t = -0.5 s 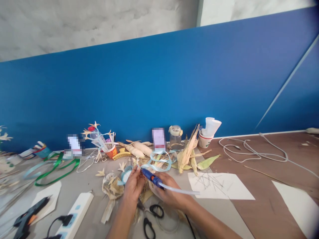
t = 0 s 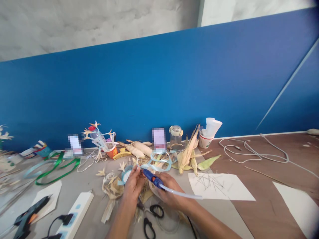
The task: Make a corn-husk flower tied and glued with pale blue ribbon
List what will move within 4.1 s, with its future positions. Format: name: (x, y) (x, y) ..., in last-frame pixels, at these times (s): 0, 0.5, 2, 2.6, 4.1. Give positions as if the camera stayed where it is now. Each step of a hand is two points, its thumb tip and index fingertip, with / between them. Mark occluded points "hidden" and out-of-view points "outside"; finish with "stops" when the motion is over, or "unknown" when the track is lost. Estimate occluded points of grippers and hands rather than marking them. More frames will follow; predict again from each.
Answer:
blue hot glue gun: (154, 179) (157, 176) (176, 191) stops
right hand: (155, 184)/(150, 178) (161, 185)/(154, 176) (148, 170)/(145, 169) (148, 169)/(144, 170) (148, 170)/(144, 172)

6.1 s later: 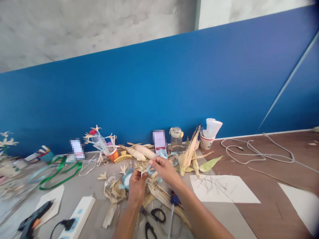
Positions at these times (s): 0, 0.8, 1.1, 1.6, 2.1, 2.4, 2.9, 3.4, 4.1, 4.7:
corn-husk flower sprig: hidden (147, 173) (148, 175) (150, 176) (151, 173) (151, 171) (144, 168) (141, 168) (138, 166) (139, 166)
pale blue ribbon: (151, 169) (162, 157) (162, 157) (162, 156) (163, 157) (162, 156) (161, 157) (161, 157) (160, 160) (159, 159)
right hand: (150, 163)/(150, 167) (148, 167)/(147, 167) (149, 169)/(149, 173) (150, 167)/(149, 167) (150, 172)/(148, 176) (151, 170)/(149, 172) (146, 171)/(147, 171) (148, 167)/(148, 165) (146, 172)/(143, 172) (148, 173)/(148, 173)

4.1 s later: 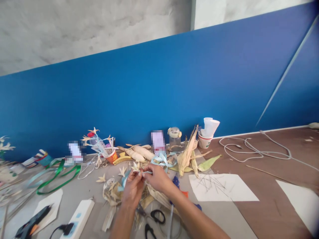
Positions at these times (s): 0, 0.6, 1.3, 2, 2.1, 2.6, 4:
left hand: (142, 172)/(139, 172) (144, 173)/(141, 172) (144, 174)/(143, 171) (143, 174)/(141, 172) (143, 175)/(140, 172) (147, 175)/(144, 174) (147, 173)/(145, 177)
right hand: (145, 174)/(142, 173) (147, 174)/(147, 175) (148, 175)/(147, 177) (148, 175)/(150, 174) (147, 171)/(149, 174) (151, 177)/(149, 176) (150, 177)/(148, 178)

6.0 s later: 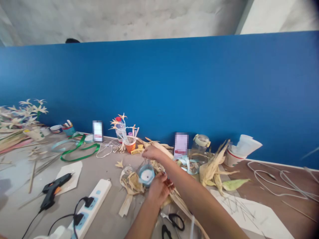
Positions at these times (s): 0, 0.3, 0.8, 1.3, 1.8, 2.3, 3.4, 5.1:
blue hot glue gun: (202, 207) (202, 207) (202, 207) (202, 207) (202, 207) (202, 207) (202, 207) (204, 196)
corn-husk flower sprig: hidden (164, 169) (168, 168) (166, 167) (167, 166) (168, 166) (158, 163) (159, 165)
small corn-husk flower: hidden (179, 154) (184, 170) (187, 167) (186, 165) (184, 164) (187, 168) (178, 166)
pale blue ribbon: (183, 163) (176, 172) (184, 164) (185, 161) (185, 160) (185, 160) (178, 170) (179, 172)
left hand: (169, 174)/(167, 174) (170, 173)/(167, 172) (174, 175)/(170, 173) (174, 175)/(168, 173) (173, 175)/(168, 173) (173, 174)/(170, 171) (167, 169)/(159, 165) (168, 171)/(161, 166)
right hand: (142, 153)/(143, 154) (175, 159)/(176, 163) (179, 176)/(176, 172) (183, 173)/(182, 174) (179, 169)/(176, 166) (178, 168)/(175, 164) (197, 182)/(192, 177) (210, 221)/(204, 200)

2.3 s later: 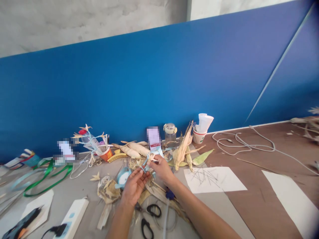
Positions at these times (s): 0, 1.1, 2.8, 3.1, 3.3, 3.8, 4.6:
blue hot glue gun: (170, 193) (170, 193) (168, 182) (157, 177) stops
corn-husk flower sprig: (139, 165) (131, 164) stops
pale blue ribbon: (155, 153) (151, 164) (152, 166) (154, 160) stops
left hand: (144, 170)/(142, 168) (139, 167)/(133, 166) stops
right hand: (149, 163)/(147, 160) (163, 170)/(160, 167) (173, 201)/(169, 185) (159, 188)/(156, 181) (156, 185)/(155, 180) (156, 185)/(155, 180) (157, 186)/(156, 184)

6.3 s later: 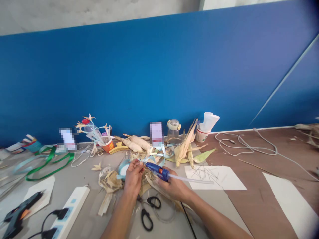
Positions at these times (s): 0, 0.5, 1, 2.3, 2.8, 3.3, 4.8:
blue hot glue gun: (159, 171) (160, 170) (160, 170) (161, 169) (161, 169) (161, 169) (165, 165)
right hand: (159, 178)/(157, 175) (159, 177)/(157, 172) (159, 177)/(156, 172) (159, 175)/(156, 174) (159, 175)/(156, 173) (159, 175)/(156, 173) (163, 173)/(170, 181)

